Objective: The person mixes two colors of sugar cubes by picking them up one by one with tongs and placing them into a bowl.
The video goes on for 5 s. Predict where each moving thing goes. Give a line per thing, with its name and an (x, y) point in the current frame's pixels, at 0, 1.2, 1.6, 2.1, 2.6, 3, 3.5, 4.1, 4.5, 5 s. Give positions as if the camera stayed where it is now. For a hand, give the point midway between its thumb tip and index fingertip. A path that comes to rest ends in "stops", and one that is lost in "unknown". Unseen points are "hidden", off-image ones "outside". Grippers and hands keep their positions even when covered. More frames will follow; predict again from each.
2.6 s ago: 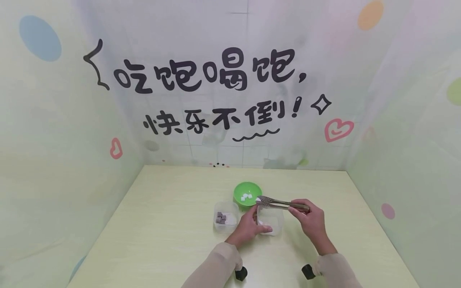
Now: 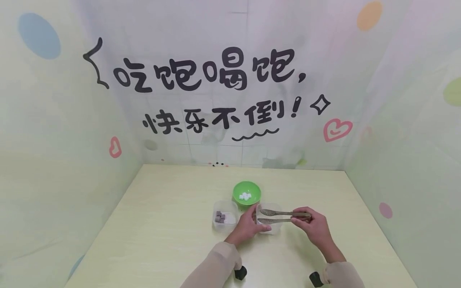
metal tongs: (284, 216) (282, 218) (282, 217) (281, 217) (282, 216) (281, 215) (281, 216) (282, 214) (284, 210) (284, 205)
white sugar cube: hidden hidden hidden hidden hidden hidden (263, 216) (261, 213) (261, 207) (259, 200)
right hand: (286, 216) (283, 216) (282, 215) (282, 215) (282, 215) (281, 213) (279, 215) (282, 213) (285, 210) (285, 206)

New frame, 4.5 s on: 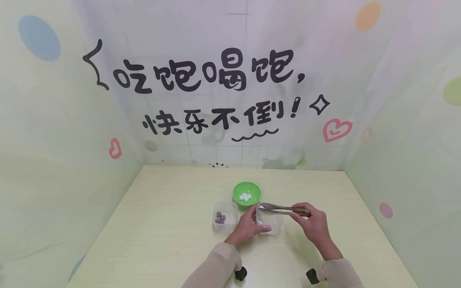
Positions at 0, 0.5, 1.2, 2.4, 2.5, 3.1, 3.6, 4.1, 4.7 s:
metal tongs: (284, 210) (283, 205) (279, 200) (283, 205) (284, 206) (285, 213) (282, 216) stops
white sugar cube: (261, 207) (259, 200) (255, 194) hidden hidden hidden hidden hidden hidden
right hand: (285, 210) (285, 206) (279, 201) (284, 206) (286, 206) (287, 211) (283, 214) stops

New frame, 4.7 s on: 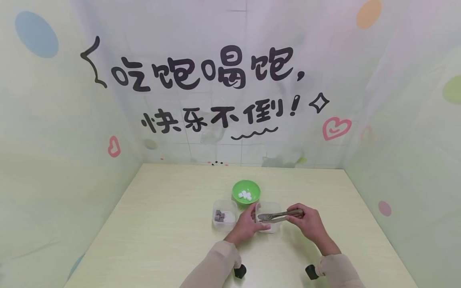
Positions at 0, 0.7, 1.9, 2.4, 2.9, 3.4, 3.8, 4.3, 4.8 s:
metal tongs: (280, 215) (282, 214) (285, 201) (281, 196) (279, 193) (277, 193) (278, 195) (281, 202) (282, 208)
white sugar cube: (260, 218) (259, 214) (260, 197) (257, 192) (255, 188) hidden hidden hidden hidden
right hand: (280, 215) (281, 213) (287, 202) (283, 198) (280, 194) (278, 194) (280, 196) (282, 202) (285, 208)

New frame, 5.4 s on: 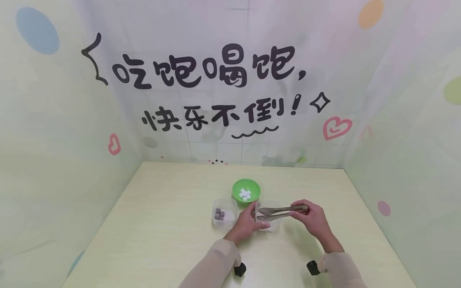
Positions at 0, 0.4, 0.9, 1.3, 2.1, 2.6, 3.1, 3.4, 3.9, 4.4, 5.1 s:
metal tongs: (283, 211) (282, 213) (281, 213) (278, 214) (281, 209) (283, 205) (283, 203) (282, 200) (280, 195) (278, 192) (276, 191)
white sugar cube: hidden hidden hidden (260, 216) (258, 209) (258, 204) (259, 199) (258, 197) (258, 191) hidden hidden
right hand: (284, 210) (281, 211) (281, 211) (278, 212) (282, 208) (285, 205) (285, 202) (283, 200) (280, 196) (280, 194) (278, 192)

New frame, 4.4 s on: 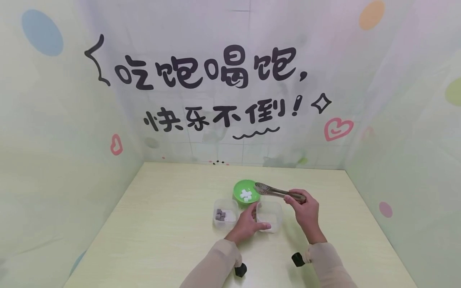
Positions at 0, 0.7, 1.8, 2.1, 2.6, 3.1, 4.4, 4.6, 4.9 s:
metal tongs: (279, 193) (277, 192) (287, 198) (290, 200) (296, 202) (302, 208) (309, 218) stops
right hand: (281, 194) (279, 193) (288, 200) (292, 202) (297, 204) (303, 210) (310, 220) stops

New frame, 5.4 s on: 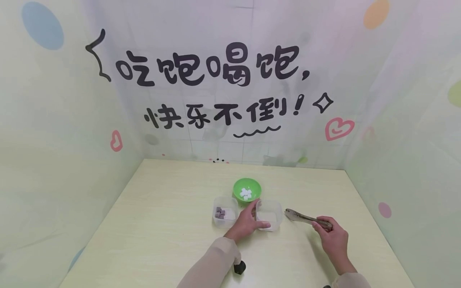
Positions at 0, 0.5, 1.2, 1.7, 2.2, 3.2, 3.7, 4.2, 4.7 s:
metal tongs: (308, 219) (307, 215) (304, 208) (298, 203) (291, 199) (277, 193) (273, 192) (273, 193) (276, 198)
white sugar cube: (290, 214) (287, 209) (285, 201) (279, 196) (271, 192) (258, 187) (253, 186) hidden hidden
right hand: (308, 221) (307, 216) (304, 210) (298, 204) (292, 200) (277, 195) (272, 194) (272, 195) (276, 199)

